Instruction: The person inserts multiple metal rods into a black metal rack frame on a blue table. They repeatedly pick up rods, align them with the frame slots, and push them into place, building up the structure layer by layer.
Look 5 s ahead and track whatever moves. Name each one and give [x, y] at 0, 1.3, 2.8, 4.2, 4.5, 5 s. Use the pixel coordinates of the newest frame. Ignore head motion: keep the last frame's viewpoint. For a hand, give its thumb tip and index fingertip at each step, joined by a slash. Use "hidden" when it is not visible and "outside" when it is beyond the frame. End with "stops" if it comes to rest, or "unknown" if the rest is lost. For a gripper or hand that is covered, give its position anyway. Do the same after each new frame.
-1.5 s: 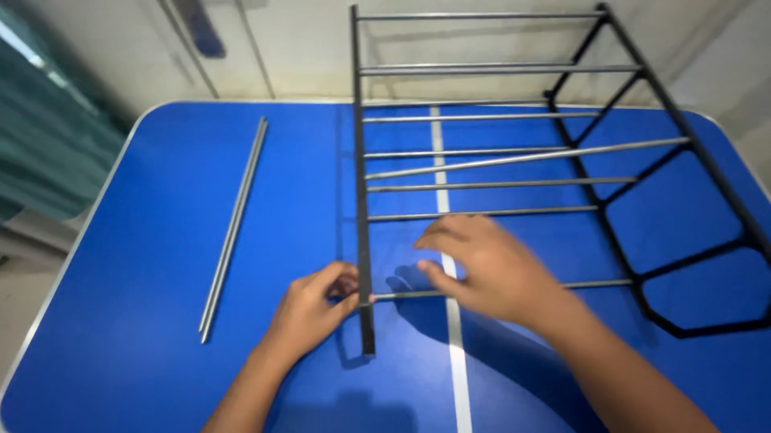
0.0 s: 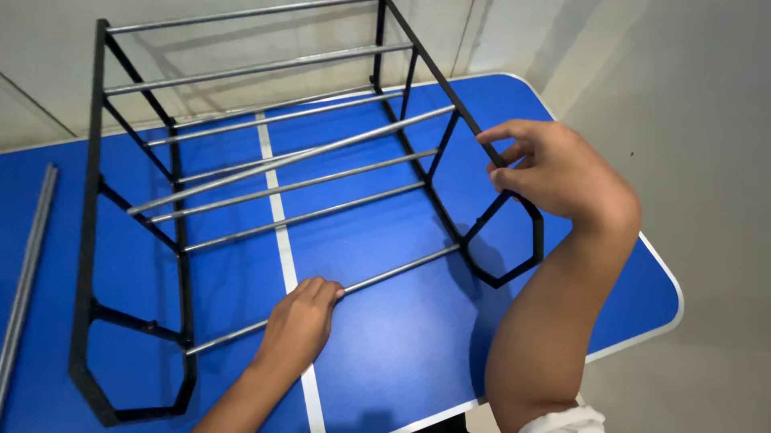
black metal rack frame: [295, 198] [293, 177] stops
silver metal rod: [331, 297] [169, 243] [167, 184] [154, 269] outside [18, 298]
left hand: [336, 296]/[337, 295] [196, 229]/[217, 205] outside [76, 321]/[38, 302] outside [50, 303]/[38, 308]
right hand: [499, 179]/[483, 138] [347, 200]/[348, 141] [300, 287]/[285, 312] [274, 226]/[260, 220] [283, 213]/[263, 203] [295, 208]/[275, 182]

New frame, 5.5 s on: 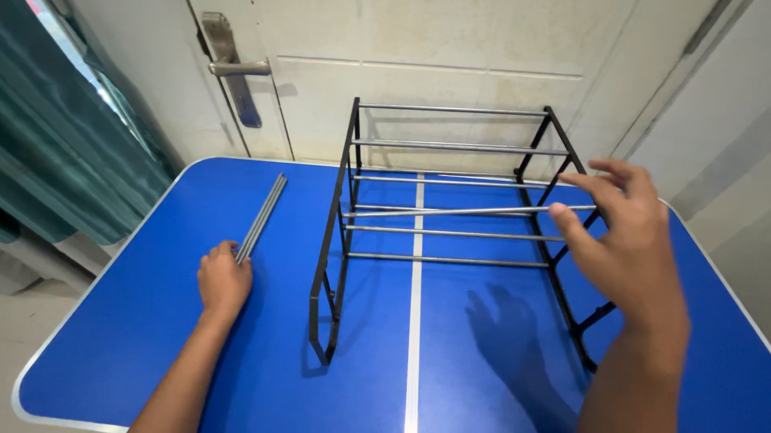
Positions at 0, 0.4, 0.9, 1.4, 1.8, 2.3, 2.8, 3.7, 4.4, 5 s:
silver metal rod: [467, 212] [467, 212] [467, 212] [457, 208] [458, 218] [454, 213] [456, 218] [446, 147] [514, 193] [504, 209]
left hand: [247, 257]/[234, 245] [266, 237]/[253, 225] [478, 268]/[475, 238] [493, 210]/[494, 184] [481, 220]/[479, 211] [483, 214]/[480, 210] [474, 216]/[474, 219] [458, 150]/[447, 141] [479, 170]/[488, 172] [435, 174]/[432, 107]
right hand: [554, 207]/[567, 172] [608, 232]/[622, 195] [613, 245]/[620, 218] [608, 245]/[610, 214] [597, 231]/[599, 207] [600, 232]/[603, 207] [607, 232]/[602, 206] [651, 223]/[660, 186] [582, 193]/[537, 186] [582, 199]/[573, 147]

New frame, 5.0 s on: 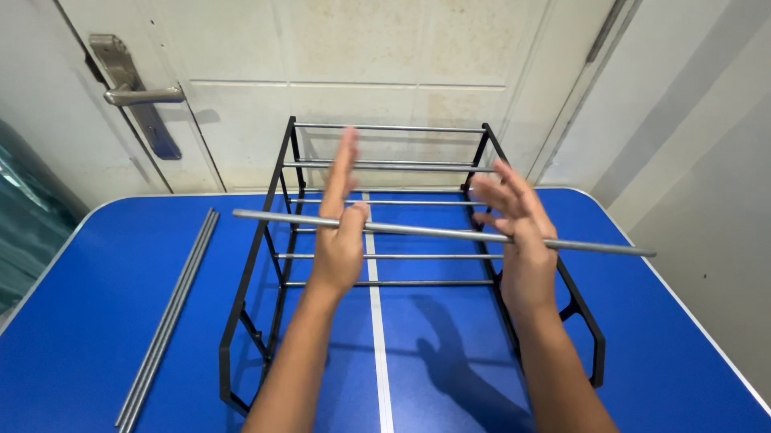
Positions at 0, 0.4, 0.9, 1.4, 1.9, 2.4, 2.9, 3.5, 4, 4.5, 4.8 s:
silver metal rod: [440, 233] [459, 237] [511, 238] [427, 241] [382, 204] [416, 179] [380, 225] [396, 201] [341, 210] [195, 210] [172, 268]
left hand: [361, 209]/[351, 138] [369, 218]/[337, 129] [370, 184]/[406, 226] [436, 243]/[442, 206] [373, 187]/[419, 203] [389, 191]/[381, 173] [402, 198]/[392, 160] [391, 192]/[411, 212] [361, 210]/[356, 189] [213, 221]/[190, 206] [181, 264]/[172, 259]
right hand: [509, 222]/[496, 168] [526, 227]/[543, 150] [527, 219]/[496, 213] [412, 260]/[420, 233] [447, 222]/[450, 207] [456, 222]/[452, 197] [444, 249]/[423, 234] [442, 230]/[441, 219] [401, 266]/[387, 254] [430, 256]/[419, 245] [428, 253]/[417, 243]

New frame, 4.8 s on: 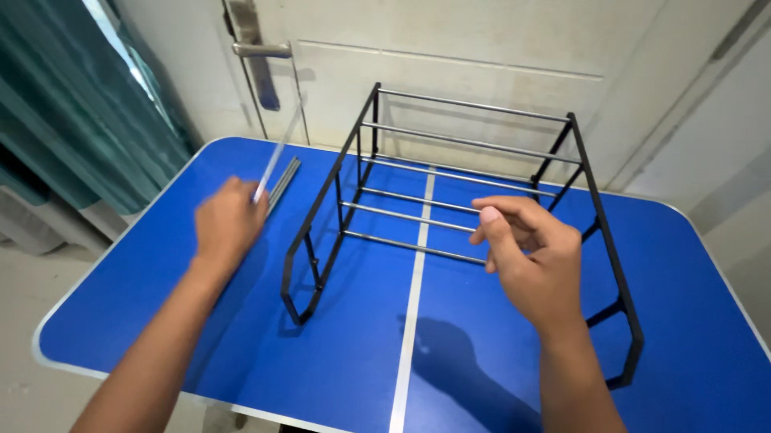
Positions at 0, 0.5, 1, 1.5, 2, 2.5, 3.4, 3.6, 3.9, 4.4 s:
silver metal rod: [255, 202] [259, 241] [262, 235] [256, 233] stops
silver metal rod: [446, 225] [446, 225] [446, 225] [446, 225] [446, 228] [463, 233] [459, 239] [459, 239] [459, 237] [453, 234]
left hand: [267, 193]/[260, 189] [269, 233]/[260, 226] [266, 228]/[248, 209] [266, 226]/[249, 210] [323, 229]/[311, 207] [354, 236]/[356, 229] [352, 252]/[354, 242] stops
right hand: [486, 212]/[477, 202] [465, 216]/[457, 208] [459, 217]/[454, 209] [458, 217]/[453, 210] [425, 232]/[427, 215] [423, 234]/[432, 234] [355, 238]/[381, 245] [355, 239]/[383, 246] [358, 241]/[384, 244] [367, 239]/[387, 218]

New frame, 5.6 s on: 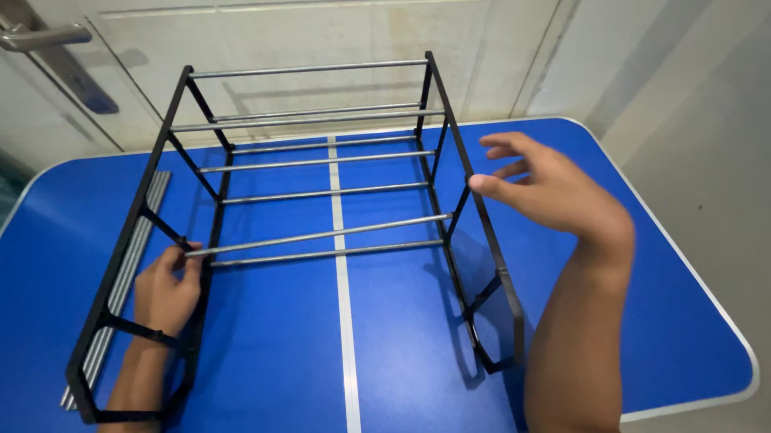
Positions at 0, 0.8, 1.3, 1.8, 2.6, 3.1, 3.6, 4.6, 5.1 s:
silver metal rod: [323, 235] [326, 242] [328, 248] [322, 241] [350, 224] [319, 167] [382, 190] [398, 217] [478, 222]
left hand: [197, 256]/[196, 246] [303, 278]/[297, 266] [385, 245]/[379, 234] [378, 232]/[372, 234] [363, 211]/[365, 201] [229, 158]/[249, 173] [295, 190]/[319, 187] [304, 198]/[327, 171] [385, 256]/[373, 179]
right hand: [474, 183]/[485, 141] [459, 191]/[450, 157] [463, 190]/[451, 158] [467, 187]/[455, 155] [453, 176]/[450, 145] [443, 214]/[429, 176] [522, 189]/[476, 165] [498, 176]/[461, 171] [517, 220]/[472, 214]

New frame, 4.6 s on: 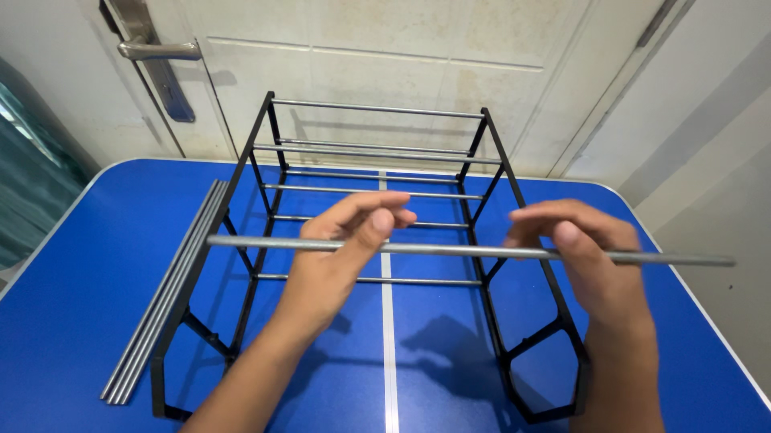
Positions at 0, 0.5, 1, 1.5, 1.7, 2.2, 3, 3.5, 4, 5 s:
silver metal rod: [464, 250] [543, 267] [392, 232] [320, 210] [332, 214] [378, 209] [38, 202] [168, 279] [180, 272] [162, 278]
left hand: [385, 220]/[402, 199] [449, 285]/[446, 213] [413, 234]/[412, 239] [377, 209]/[414, 216] [403, 222]/[419, 234] [395, 234]/[408, 199] [50, 215]/[35, 227] [191, 274]/[180, 281] [201, 271]/[194, 273] [240, 250]/[253, 248]
right hand: [565, 228]/[523, 218] [588, 270]/[531, 259] [585, 322]/[522, 261] [507, 255]/[504, 223] [532, 236]/[526, 216] [566, 229]/[564, 209] [607, 232]/[610, 203] [525, 252]/[532, 202] [518, 253]/[530, 208] [518, 260]/[517, 221]

